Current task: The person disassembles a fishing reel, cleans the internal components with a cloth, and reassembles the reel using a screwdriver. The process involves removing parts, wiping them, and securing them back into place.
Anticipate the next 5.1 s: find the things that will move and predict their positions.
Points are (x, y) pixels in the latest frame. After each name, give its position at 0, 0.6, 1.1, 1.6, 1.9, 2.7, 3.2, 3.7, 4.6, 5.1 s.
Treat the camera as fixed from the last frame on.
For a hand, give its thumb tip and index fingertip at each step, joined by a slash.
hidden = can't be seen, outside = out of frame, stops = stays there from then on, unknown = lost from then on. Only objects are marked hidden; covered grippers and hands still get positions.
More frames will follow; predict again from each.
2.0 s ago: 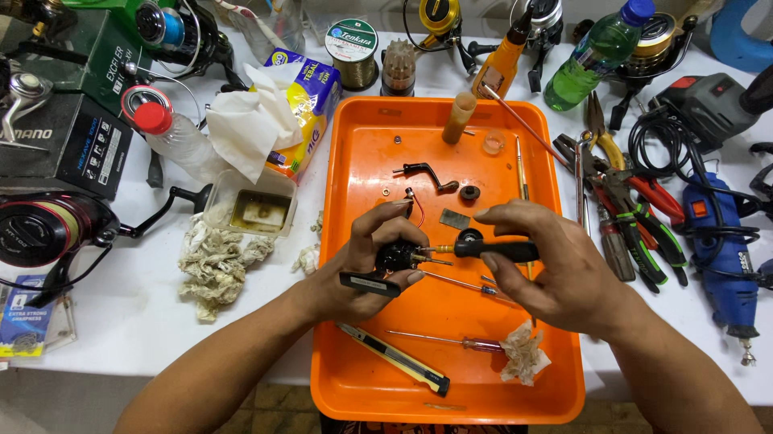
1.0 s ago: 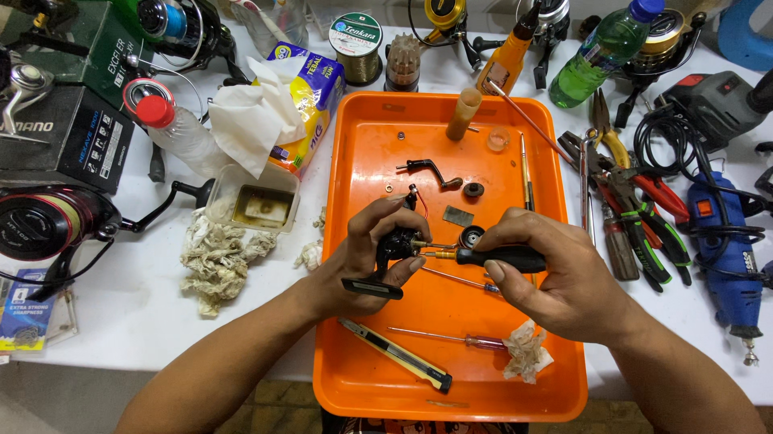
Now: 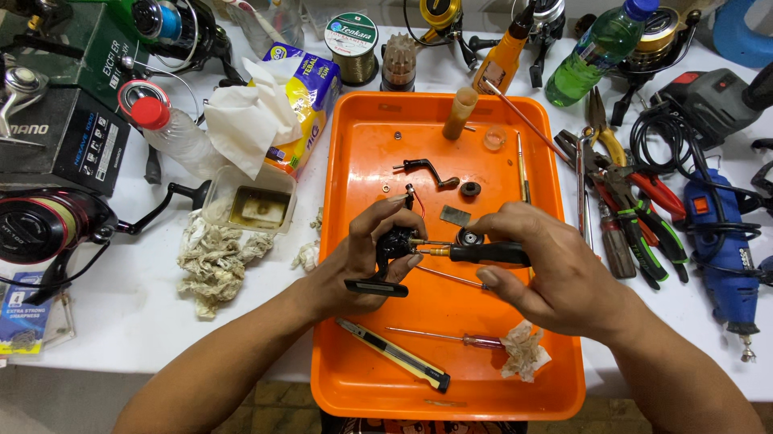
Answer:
black fishing reel body: (393, 248) (394, 249) (393, 249) (393, 249) (389, 247) (378, 242) (360, 237) (335, 200) (378, 247) (382, 247)
black and orange screwdriver with gold collar: (479, 252) (480, 254) (480, 254) (481, 255) (479, 251) (504, 229) (499, 220) (492, 214) (478, 246) (479, 245)
left hand: (416, 256)/(400, 205) (416, 259)/(402, 207) (417, 258)/(403, 208) (417, 259)/(399, 210) (418, 258)/(395, 207) (411, 241)/(419, 226) (399, 230)/(405, 220) (350, 203)/(333, 217) (401, 261)/(411, 210) (403, 262)/(412, 203)
right hand: (484, 274)/(476, 228) (502, 260)/(480, 219) (491, 272)/(478, 222) (479, 278)/(477, 226) (483, 268)/(477, 228) (521, 230)/(512, 202) (510, 226)/(501, 203) (505, 214)/(498, 190) (484, 252)/(480, 232) (482, 253)/(479, 232)

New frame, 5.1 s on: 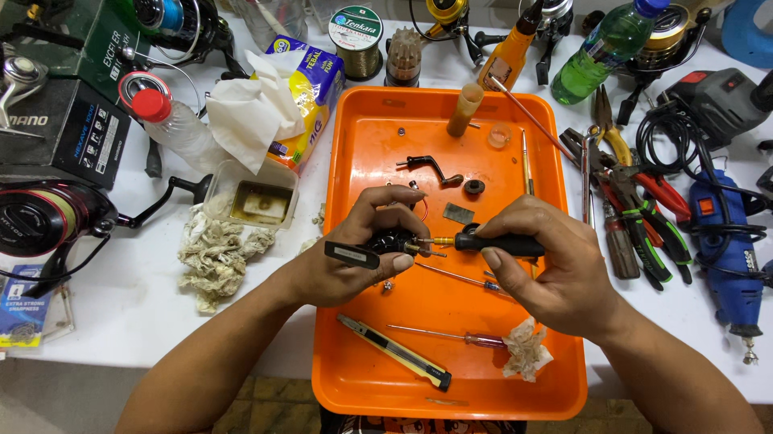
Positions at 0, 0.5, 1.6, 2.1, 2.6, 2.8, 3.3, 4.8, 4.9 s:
black fishing reel body: (386, 245) (388, 248) (375, 240) (338, 190) (337, 188) (337, 186) (345, 203) (336, 211) (342, 212)
black and orange screwdriver with gold collar: (484, 244) (483, 250) (485, 238) (499, 216) (499, 219) (512, 209) (544, 161) (568, 160) (579, 153)
left hand: (407, 260)/(417, 200) (409, 263)/(419, 197) (416, 241)/(414, 240) (340, 199)/(315, 219) (350, 191)/(337, 209) (354, 188)/(330, 206) (358, 183)/(370, 184) (335, 175)/(356, 171) (343, 178)/(361, 175)
right hand: (488, 252)/(485, 231) (490, 266)/(488, 225) (495, 252)/(483, 227) (506, 226)/(503, 203) (505, 229)/(501, 206) (520, 221)/(521, 197) (570, 166)/(539, 144) (540, 171)/(551, 145) (557, 157)/(565, 137)

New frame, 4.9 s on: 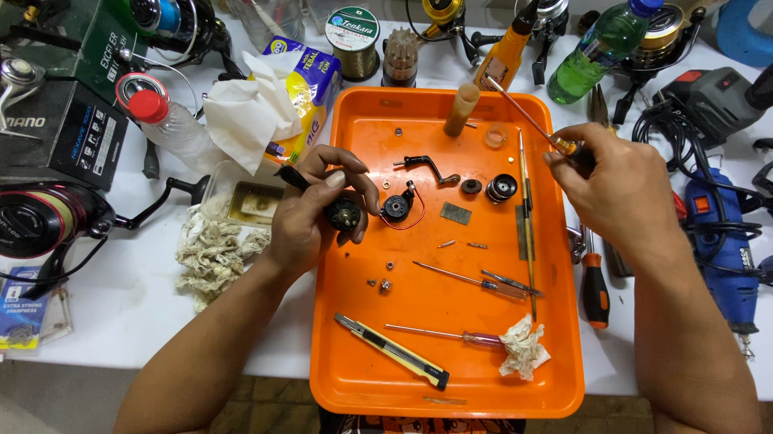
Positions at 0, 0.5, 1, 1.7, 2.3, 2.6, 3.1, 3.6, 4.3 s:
black fishing reel body: (339, 211) (351, 214) (390, 236) (412, 248) (436, 241) (431, 245) (398, 230) (397, 227) (395, 237)
black and orange screwdriver with gold collar: (575, 151) (541, 173) (496, 249) (487, 255) (487, 238) (483, 250) (491, 227) (482, 231) (463, 262)
left hand: (340, 177)/(358, 174) (343, 178)/(369, 179) (387, 225)/(408, 213) (420, 276)/(428, 219) (433, 277)/(414, 209) (435, 274)/(448, 238) (376, 229)/(408, 190) (381, 244)/(407, 182) (403, 269)/(423, 190)
right hand: (553, 156)/(560, 136) (516, 177)/(522, 157) (464, 253)/(454, 228) (443, 249)/(442, 244) (454, 235)/(456, 238) (442, 251)/(439, 240) (468, 230)/(456, 221) (465, 236)/(458, 221) (453, 265)/(440, 257)

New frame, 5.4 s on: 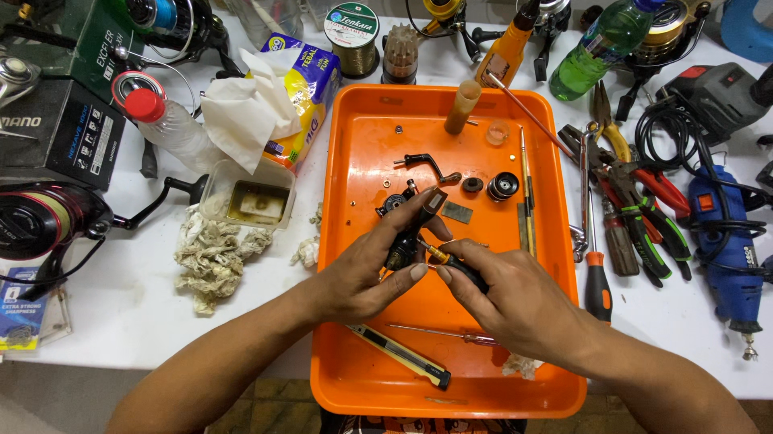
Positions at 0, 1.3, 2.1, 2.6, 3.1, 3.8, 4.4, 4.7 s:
right hand: (442, 274)/(434, 250) (475, 251)/(456, 239) (477, 277)/(459, 256) (463, 277)/(468, 252) (483, 267)/(481, 244) (467, 277)/(465, 251) (468, 279)/(458, 262) (464, 299)/(467, 258)

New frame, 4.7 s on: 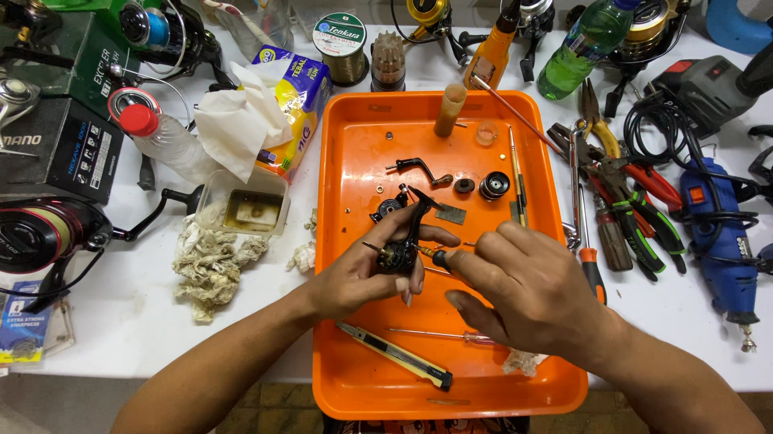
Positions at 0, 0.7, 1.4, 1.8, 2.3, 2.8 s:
black fishing reel body: (400, 251) (403, 252) (405, 244) (402, 238) (391, 225) (403, 226)
black and orange screwdriver with gold collar: (443, 258) (466, 264) (440, 278) (445, 271) (435, 267) (433, 265)
left hand: (410, 277)/(422, 202) (397, 235)/(428, 193) (397, 239)/(421, 190) (397, 239)/(412, 180) (395, 236)/(398, 174) (399, 235)/(403, 175)
right hand: (451, 297)/(453, 257) (472, 272)/(470, 253) (433, 291)/(438, 265) (444, 277)/(436, 253) (428, 284)/(425, 254) (444, 275)/(435, 260)

